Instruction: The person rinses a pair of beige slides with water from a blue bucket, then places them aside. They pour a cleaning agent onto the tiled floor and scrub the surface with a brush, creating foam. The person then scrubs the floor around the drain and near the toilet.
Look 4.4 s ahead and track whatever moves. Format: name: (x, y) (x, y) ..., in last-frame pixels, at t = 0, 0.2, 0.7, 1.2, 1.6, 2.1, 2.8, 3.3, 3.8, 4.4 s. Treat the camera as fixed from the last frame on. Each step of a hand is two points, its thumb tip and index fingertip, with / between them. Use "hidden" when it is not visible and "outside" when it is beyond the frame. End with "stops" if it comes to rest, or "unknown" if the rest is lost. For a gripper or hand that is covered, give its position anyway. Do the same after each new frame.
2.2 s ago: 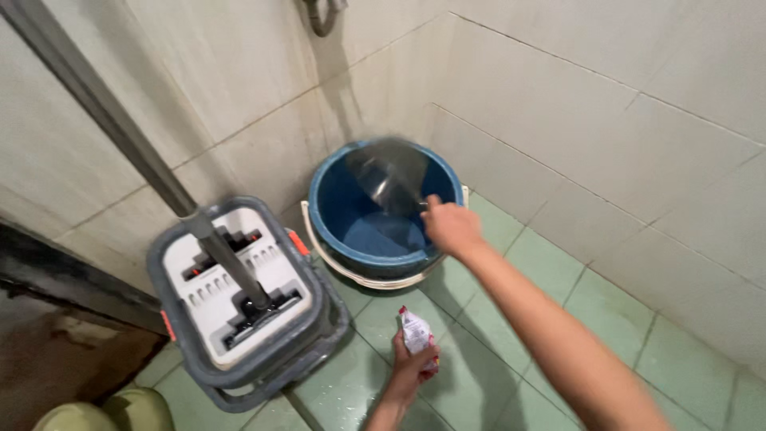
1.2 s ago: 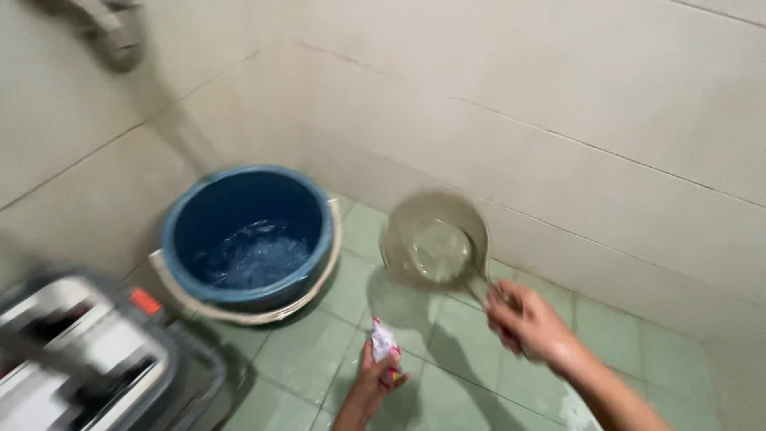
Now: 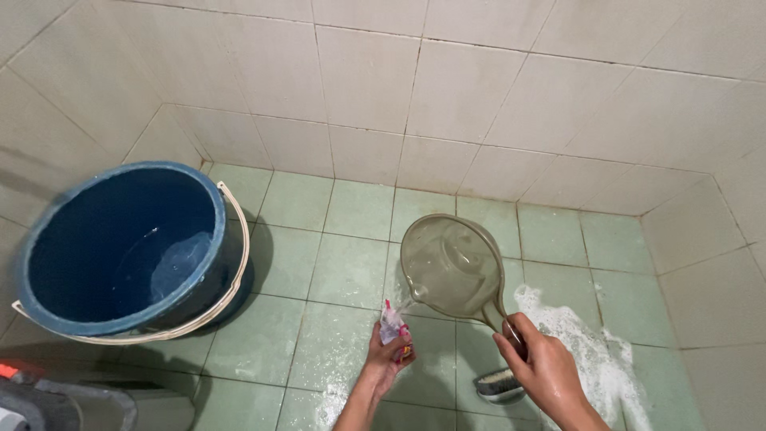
translucent gray water dipper: (452, 267) (453, 266) (449, 265) (465, 260) (463, 281) (471, 310) (490, 282) (485, 278) (476, 281) (471, 281)
pink and white detergent sachet: (394, 327) (395, 325) (372, 310) (324, 270) (303, 203) (381, 144) (400, 271) (422, 318) (425, 325) (428, 324)
left hand: (408, 338)/(396, 324) (410, 336)/(400, 321) (388, 321)/(372, 300) (339, 277)/(323, 258) (317, 214)/(301, 199) (381, 172)/(384, 150) (402, 279)/(395, 251) (429, 312)/(428, 306) (417, 303)/(431, 307) (405, 300)/(432, 302)
right hand: (497, 338)/(510, 334) (499, 336)/(511, 332) (487, 336)/(496, 341) (500, 329)/(505, 336) (500, 349)/(506, 350) (503, 377)/(510, 373) (513, 363)/(515, 369) (513, 357)/(527, 357) (504, 356)/(518, 355) (497, 355)/(509, 357)

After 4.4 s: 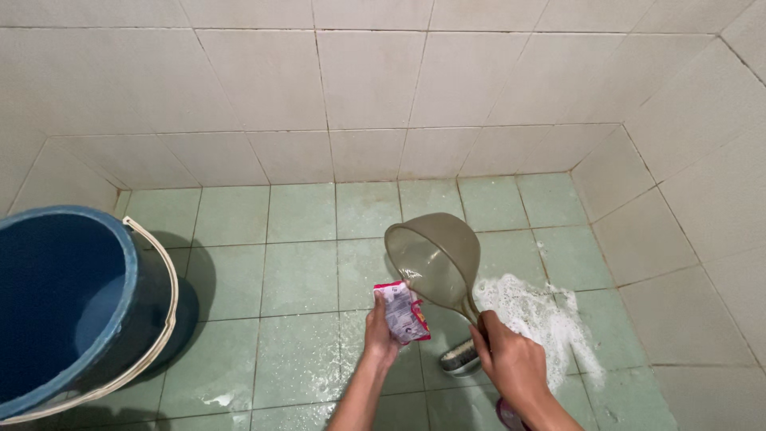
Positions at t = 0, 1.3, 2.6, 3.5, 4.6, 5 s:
translucent gray water dipper: (436, 261) (470, 268) (467, 271) (58, 173) (152, 128) (346, 229)
pink and white detergent sachet: (402, 311) (349, 294) (313, 229) (261, 298) (253, 298) (305, 299)
left hand: (375, 292)/(403, 288) (346, 279)/(355, 270) (310, 236)/(306, 232) (257, 296)/(252, 290) (261, 288)/(255, 277) (312, 293)/(311, 284)
right hand: (472, 330)/(485, 329) (505, 338)/(522, 341) (503, 336)/(519, 338) (159, 211)/(157, 202) (229, 178)/(246, 189) (391, 280)/(400, 290)

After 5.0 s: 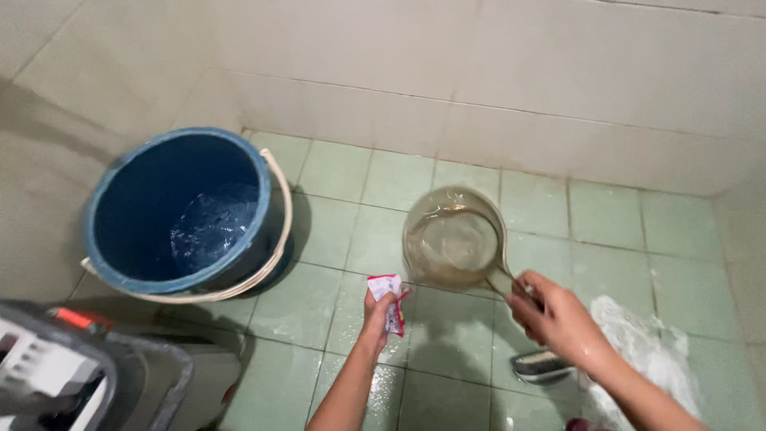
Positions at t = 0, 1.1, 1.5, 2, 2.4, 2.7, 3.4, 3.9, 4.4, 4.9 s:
translucent gray water dipper: (455, 239) (488, 257) (486, 254) (488, 254) (491, 252) (490, 252) (487, 248) (453, 209) (399, 296) (361, 364)
pink and white detergent sachet: (387, 300) (420, 314) (424, 314) (399, 312) (373, 289) (388, 266) (380, 219) (419, 247) (400, 254) (383, 261)
black and white scrub brush: (541, 366) (541, 366) (541, 366) (541, 366) (541, 366) (541, 366) (541, 366) (541, 366) (541, 366) (530, 354)
left hand: (394, 296)/(392, 286) (420, 293)/(423, 290) (419, 292)/(424, 287) (402, 303)/(408, 296) (373, 276)/(380, 268) (405, 267)/(400, 264) (387, 220)/(382, 220) (416, 229)/(418, 228) (365, 257)/(367, 263) (395, 271)/(382, 258)
right hand: (508, 297)/(517, 309) (536, 320)/(547, 313) (535, 315)/(546, 308) (540, 316)/(551, 308) (540, 314)/(553, 310) (538, 313)/(552, 310) (526, 307)/(539, 305) (504, 275)/(514, 279) (435, 339)/(430, 347) (538, 371)/(530, 361)

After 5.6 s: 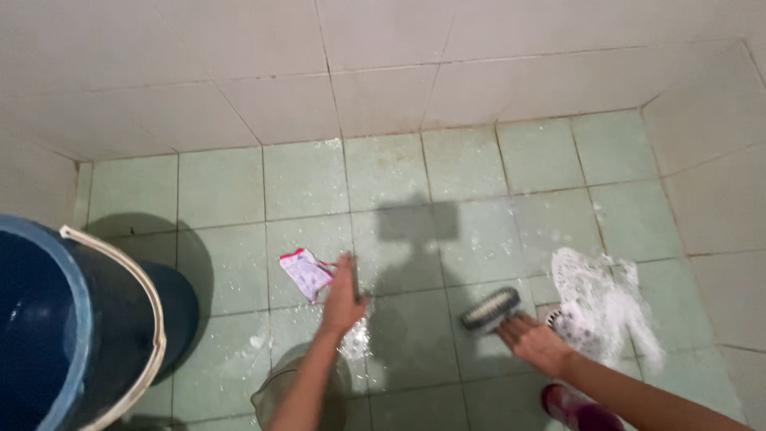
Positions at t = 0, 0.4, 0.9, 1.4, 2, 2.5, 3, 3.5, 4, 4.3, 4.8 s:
black and white scrub brush: (491, 310) (446, 216) (337, 163) (495, 162) (496, 172) (368, 208) (512, 214) (464, 218) (441, 205) (432, 247) (444, 242)
left hand: (364, 295)/(347, 257) (395, 314)/(357, 252) (395, 304)/(362, 248) (371, 264)/(337, 208) (372, 265)/(340, 207) (373, 270)/(347, 212) (372, 276)/(341, 217) (356, 272)/(345, 219) (357, 274)/(346, 220) (359, 270)/(347, 217) (365, 267)/(352, 213)
right hand: (520, 341)/(499, 323) (471, 241)/(464, 231) (346, 201)/(348, 187) (499, 170)/(515, 165) (495, 184)/(512, 177) (376, 253)/(387, 236) (515, 224)/(531, 222) (465, 239)/(485, 236) (443, 225)/(462, 214) (438, 274)/(459, 262) (450, 271)/(471, 256)

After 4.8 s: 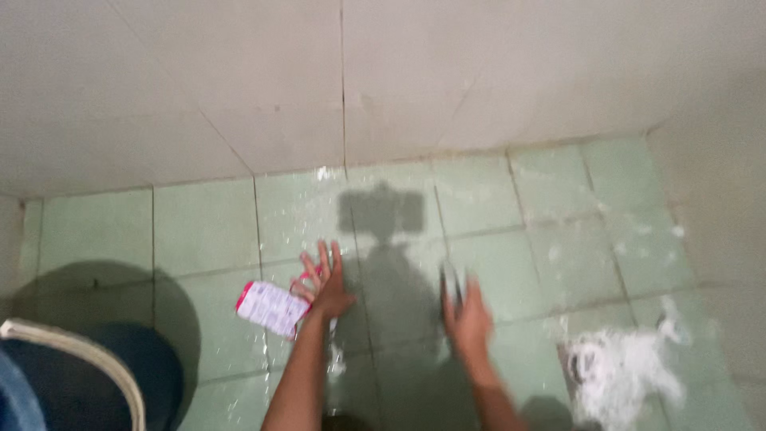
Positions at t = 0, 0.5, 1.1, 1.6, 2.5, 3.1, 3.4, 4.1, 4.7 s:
translucent gray water dipper: (345, 424) (345, 424) (345, 424) (345, 424) (345, 424) (345, 424) (345, 424) (307, 362) (378, 198)
pink and white detergent sachet: (272, 308) (272, 308) (272, 308) (272, 285) (229, 360) (263, 360) (280, 360) (262, 377) (310, 305)
black and white scrub brush: (452, 287) (395, 243) (365, 326) (379, 290) (442, 353) (404, 388) (383, 364) (357, 416) (428, 308)
left hand: (353, 300)/(332, 240) (346, 294)/(333, 242) (325, 285)/(318, 242) (291, 292)/(283, 274) (256, 305)/(256, 296) (300, 296)/(303, 310) (295, 307)/(294, 312) (280, 344)/(272, 348) (352, 276)/(349, 278)
right hand: (449, 297)/(471, 277) (390, 248)/(404, 226) (375, 343)/(373, 315) (382, 317)/(391, 290) (438, 363)/(451, 340) (410, 401)/(415, 388) (378, 380)/(392, 355) outside/(369, 411) (421, 318)/(446, 308)

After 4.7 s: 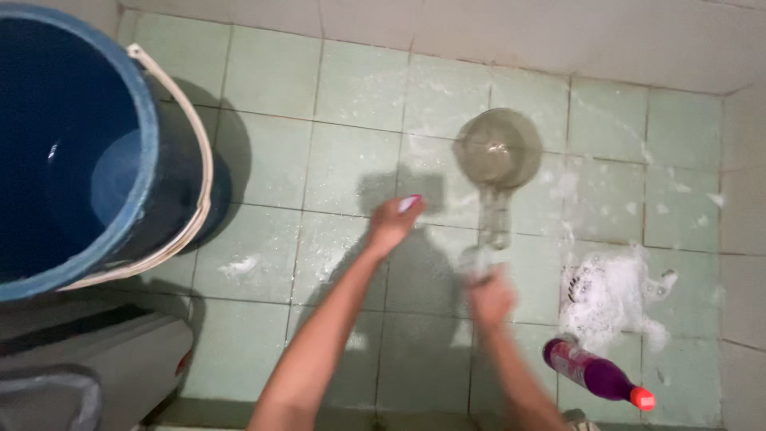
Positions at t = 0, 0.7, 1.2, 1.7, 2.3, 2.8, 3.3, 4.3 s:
pink and white detergent sachet: (408, 204) (325, 246) (342, 280) (327, 280) (290, 274) (255, 260) (240, 277) (202, 260)
black and white scrub brush: (478, 266) (463, 317) (467, 303) (365, 383) (464, 367) (209, 374) (438, 150) (295, 200)
left hand: (422, 209)/(415, 213) (333, 242)/(331, 235) (356, 287)/(353, 279) (338, 281)/(330, 278) (299, 273)/(295, 267) (265, 257)/(260, 253) (268, 294)/(242, 269) (193, 256)/(211, 262)
right hand: (469, 274)/(495, 270) (466, 317)/(481, 300) (466, 309)/(476, 310) (363, 394)/(363, 384) (466, 368)/(470, 358) (214, 373)/(210, 369) (433, 145)/(447, 147) (297, 204)/(298, 202)

